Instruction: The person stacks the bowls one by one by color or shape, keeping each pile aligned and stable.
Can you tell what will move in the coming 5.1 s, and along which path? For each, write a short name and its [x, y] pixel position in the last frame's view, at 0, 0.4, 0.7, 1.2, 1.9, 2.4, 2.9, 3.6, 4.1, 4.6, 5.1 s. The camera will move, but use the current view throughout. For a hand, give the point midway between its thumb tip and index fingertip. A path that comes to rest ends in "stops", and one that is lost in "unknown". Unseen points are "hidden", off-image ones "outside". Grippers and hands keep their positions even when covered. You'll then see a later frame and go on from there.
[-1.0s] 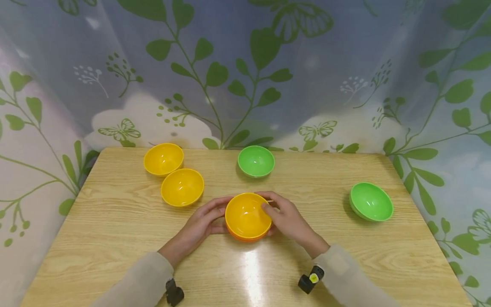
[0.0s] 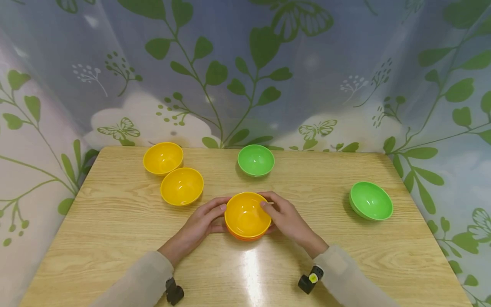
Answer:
left hand: [231, 199] [231, 199] [231, 199] [231, 199] [231, 199] [231, 199] [229, 199] [218, 196] [200, 189] [183, 185] [176, 184]

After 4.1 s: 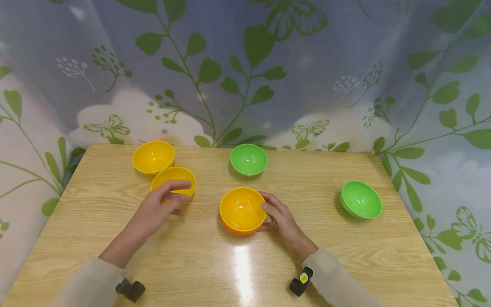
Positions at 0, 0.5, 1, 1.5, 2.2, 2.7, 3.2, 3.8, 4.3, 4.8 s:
yellow plastic bowl: [173, 185] [173, 185] [173, 185] [173, 185] [173, 186] [173, 186] [173, 186] [178, 187] [185, 189] [190, 189]
left hand: [192, 189] [175, 184] [167, 184] [165, 188] [161, 181] [161, 181] [162, 179] [167, 179] [174, 179] [179, 178]

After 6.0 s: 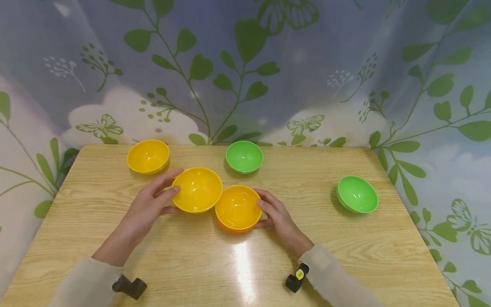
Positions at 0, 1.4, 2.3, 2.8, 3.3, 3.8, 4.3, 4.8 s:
yellow plastic bowl: [197, 190] [208, 192] [218, 192] [224, 193] [228, 194] [230, 198] [232, 200] [235, 202]
left hand: [184, 177] [195, 178] [206, 178] [211, 178] [215, 179] [217, 182] [219, 184] [222, 187]

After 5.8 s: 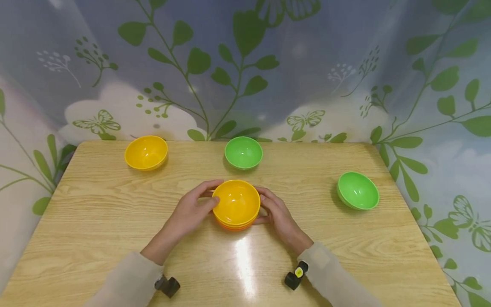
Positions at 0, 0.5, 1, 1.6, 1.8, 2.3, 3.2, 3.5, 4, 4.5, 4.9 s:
left hand: [222, 187] [222, 187] [223, 187] [222, 187] [223, 187] [220, 185] [199, 188] [189, 188] [178, 188] [169, 185] [161, 185]

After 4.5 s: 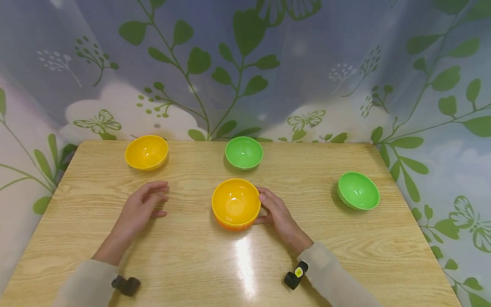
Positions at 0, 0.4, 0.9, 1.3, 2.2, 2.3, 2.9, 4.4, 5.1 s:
left hand: [170, 185] [161, 185] [150, 182] [144, 180] [136, 176] [135, 176] [131, 172] [133, 156] [135, 154]

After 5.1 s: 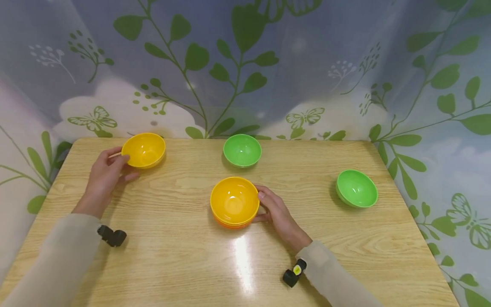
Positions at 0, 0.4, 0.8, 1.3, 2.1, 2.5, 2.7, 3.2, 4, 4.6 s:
yellow plastic bowl: [143, 151] [144, 151] [145, 151] [150, 152] [162, 160] [169, 162] [172, 163] [177, 165] [185, 168] [188, 171]
left hand: [132, 152] [134, 151] [136, 151] [141, 152] [152, 155] [159, 156] [161, 156] [166, 157] [173, 159] [176, 161]

